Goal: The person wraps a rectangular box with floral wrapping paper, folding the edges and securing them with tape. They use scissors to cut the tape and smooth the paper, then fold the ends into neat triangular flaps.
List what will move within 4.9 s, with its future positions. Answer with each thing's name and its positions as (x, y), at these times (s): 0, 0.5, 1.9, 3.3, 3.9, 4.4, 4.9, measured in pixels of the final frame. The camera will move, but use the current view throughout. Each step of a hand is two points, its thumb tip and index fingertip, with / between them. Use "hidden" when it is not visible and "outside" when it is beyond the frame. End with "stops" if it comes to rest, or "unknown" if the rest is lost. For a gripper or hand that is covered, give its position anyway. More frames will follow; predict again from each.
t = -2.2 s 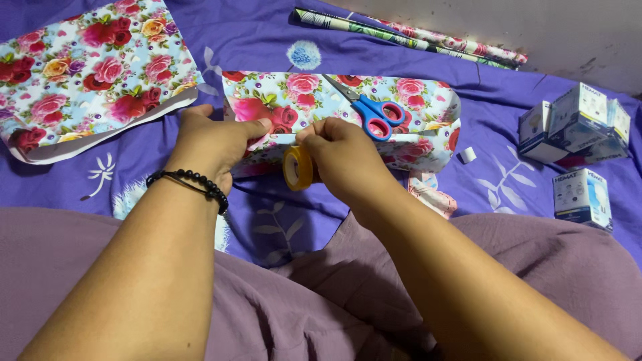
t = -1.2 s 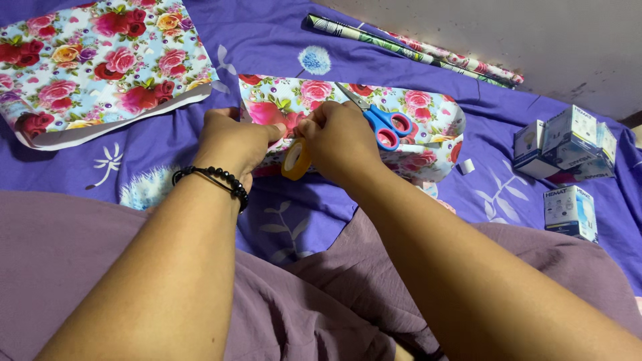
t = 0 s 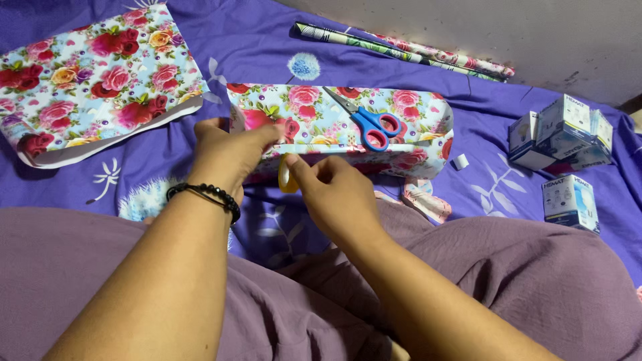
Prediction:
yellow tape roll: (288, 174) (291, 174) (289, 194) (284, 201) stops
blue and pink scissors: (363, 119) (363, 119) (307, 114) (331, 163) (335, 170) (356, 98) (356, 109)
left hand: (282, 131)/(237, 121) (288, 149)/(196, 101) (292, 166)/(278, 169) (292, 176)/(283, 170) (288, 179)/(285, 178) stops
right hand: (293, 158)/(314, 185) (306, 158)/(318, 163) (310, 139)/(310, 125) (358, 148)/(341, 165) (357, 166)/(340, 175) (352, 119)/(357, 105) (352, 111)/(358, 100)

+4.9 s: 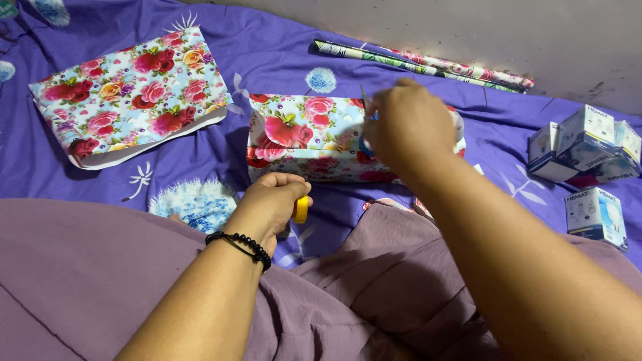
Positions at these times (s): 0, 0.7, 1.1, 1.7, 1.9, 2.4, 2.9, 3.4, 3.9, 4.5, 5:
yellow tape roll: (301, 210) (302, 209) (328, 199) (498, 184) (532, 181) (549, 188) (522, 183) (494, 172) (485, 174) (476, 172) (471, 175)
blue and pink scissors: (367, 118) (374, 125) (378, 125) (387, 191) stops
left hand: (308, 185)/(305, 185) (307, 184)/(308, 183) (328, 179)/(324, 173) (430, 175)/(427, 152) (458, 175)/(450, 152) (473, 185)/(463, 160) (447, 158)/(409, 148) (438, 154)/(413, 147) (430, 156)/(410, 161) (420, 151)/(396, 161) (416, 154)/(397, 165)
right hand: (364, 121)/(370, 110) (301, 169)/(313, 152) (367, 146)/(382, 117) (446, 143)/(444, 133) (469, 146)/(466, 143) (479, 162)/(480, 160) (450, 133)/(452, 123) (431, 139)/(436, 131) (428, 136)/(433, 133) (420, 140)/(428, 137) (427, 134)/(440, 104)

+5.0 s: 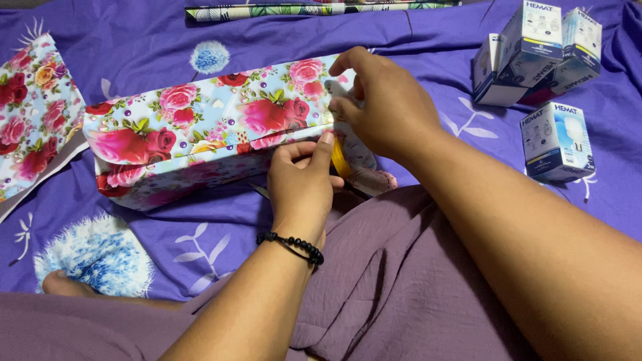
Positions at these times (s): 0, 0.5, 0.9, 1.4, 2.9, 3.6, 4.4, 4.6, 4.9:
box wrapped in floral paper: (223, 127) (223, 127) (223, 127) (223, 127) (235, 122) (239, 93) (253, 86) stops
yellow tape roll: (340, 159) (345, 158) (345, 158) (345, 158) (345, 158) (345, 158) (345, 158) (345, 158) (323, 159)
blue and pink scissors: (263, 192) (300, 211) (304, 212) (280, 147) (405, 69) (377, 73) (392, 74) (393, 72) (383, 83)
left hand: (329, 135)/(318, 150) (291, 199)/(286, 225) (299, 192)/(296, 209) (281, 124)/(281, 139) (267, 131)/(252, 159) (279, 103)/(278, 131) (280, 100)/(253, 116) (279, 100)/(260, 119) (307, 120)/(270, 140)
right hand: (334, 109)/(340, 72) (341, 103)/(333, 67) (339, 120)/(323, 88) (323, 152)/(318, 127) (370, 100)/(388, 64) (341, 120)/(372, 93) (348, 123)/(384, 83) (349, 120)/(384, 83) (370, 119)/(392, 79)

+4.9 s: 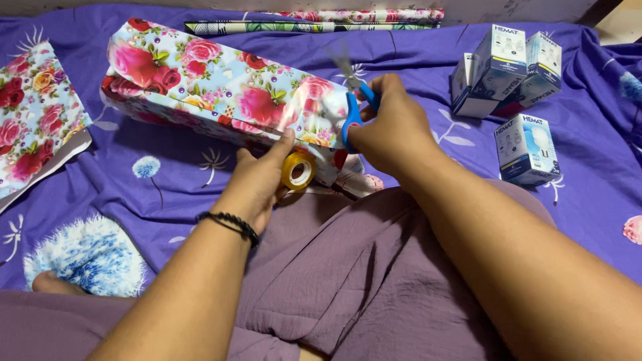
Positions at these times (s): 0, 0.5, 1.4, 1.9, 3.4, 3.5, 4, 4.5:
yellow tape roll: (298, 170) (298, 179) (294, 182) (287, 182) (249, 164) (249, 163) (254, 167) (263, 167)
blue and pink scissors: (355, 97) (331, 176) (339, 173) (365, 114) hidden hidden hidden hidden
left hand: (287, 131)/(251, 150) (292, 157)/(302, 163) (299, 162)/(300, 159) (287, 166)/(275, 155) (277, 163)/(245, 139) (277, 164)/(246, 140) (282, 170)/(250, 138) (278, 174)/(254, 138)
right hand: (348, 130)/(368, 92) (337, 195)/(349, 197) (341, 190)/(346, 195) (365, 135)/(372, 113) (281, 159)/(275, 148) (282, 158)/(276, 150) (285, 158)/(288, 150) (283, 163)/(289, 150)

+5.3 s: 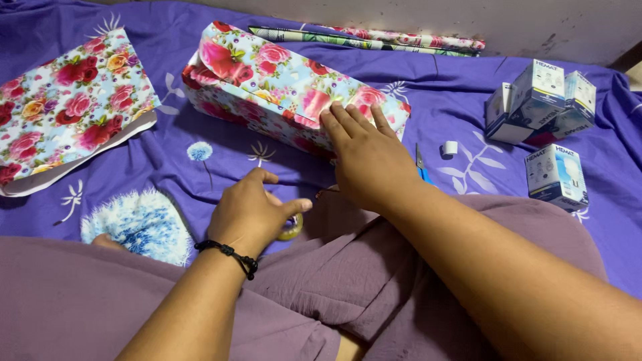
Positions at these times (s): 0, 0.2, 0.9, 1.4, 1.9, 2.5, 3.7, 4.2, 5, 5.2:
box wrapped in floral paper: (293, 94) (285, 95) (283, 101) (281, 98) (283, 98) (282, 99) (282, 100) (327, 120) stops
left hand: (302, 204)/(272, 181) (304, 169)/(288, 117) (338, 148)/(333, 97) (331, 141)/(347, 105) (336, 144)/(348, 104) (336, 145)/(348, 106) (336, 147)/(354, 110) (319, 136)/(298, 100) (298, 122)/(282, 116) (294, 122)/(283, 119)
right hand: (343, 161)/(328, 111) (344, 166)/(324, 122) (390, 130)/(395, 138) (375, 128)/(369, 141) (363, 125)/(385, 137) (357, 131)/(353, 142) (366, 138)/(368, 135) (435, 121)/(465, 81) (361, 134)/(398, 111) (380, 125)/(403, 103)

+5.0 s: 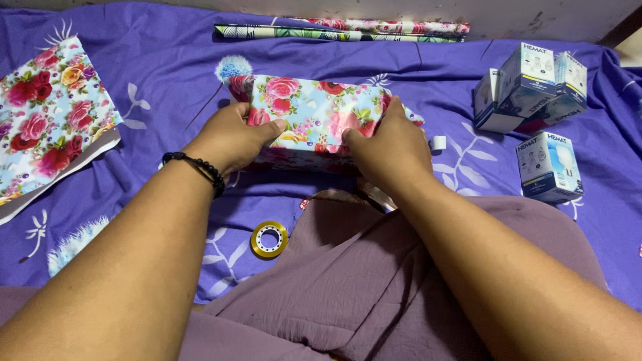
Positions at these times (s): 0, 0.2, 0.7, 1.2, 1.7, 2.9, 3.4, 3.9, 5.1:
box wrapped in floral paper: (317, 123) (318, 123) (315, 130) (263, 129) (227, 88) (261, 120) (232, 93) (233, 90) (239, 127)
left hand: (284, 125)/(267, 118) (280, 125)/(269, 122) (236, 135)/(232, 145) (254, 187)/(172, 82) (211, 98)/(120, 63) (236, 108)/(204, 88) (251, 129)/(195, 66) (215, 84)/(192, 69) (231, 130)/(177, 68)
right hand: (350, 134)/(388, 108) (370, 124)/(393, 99) (389, 112)/(388, 112) (213, 78)/(274, 49) (315, 119)/(376, 51) (304, 117)/(295, 95) (301, 118)/(272, 94) (261, 149)/(236, 107) (280, 91)/(273, 82)

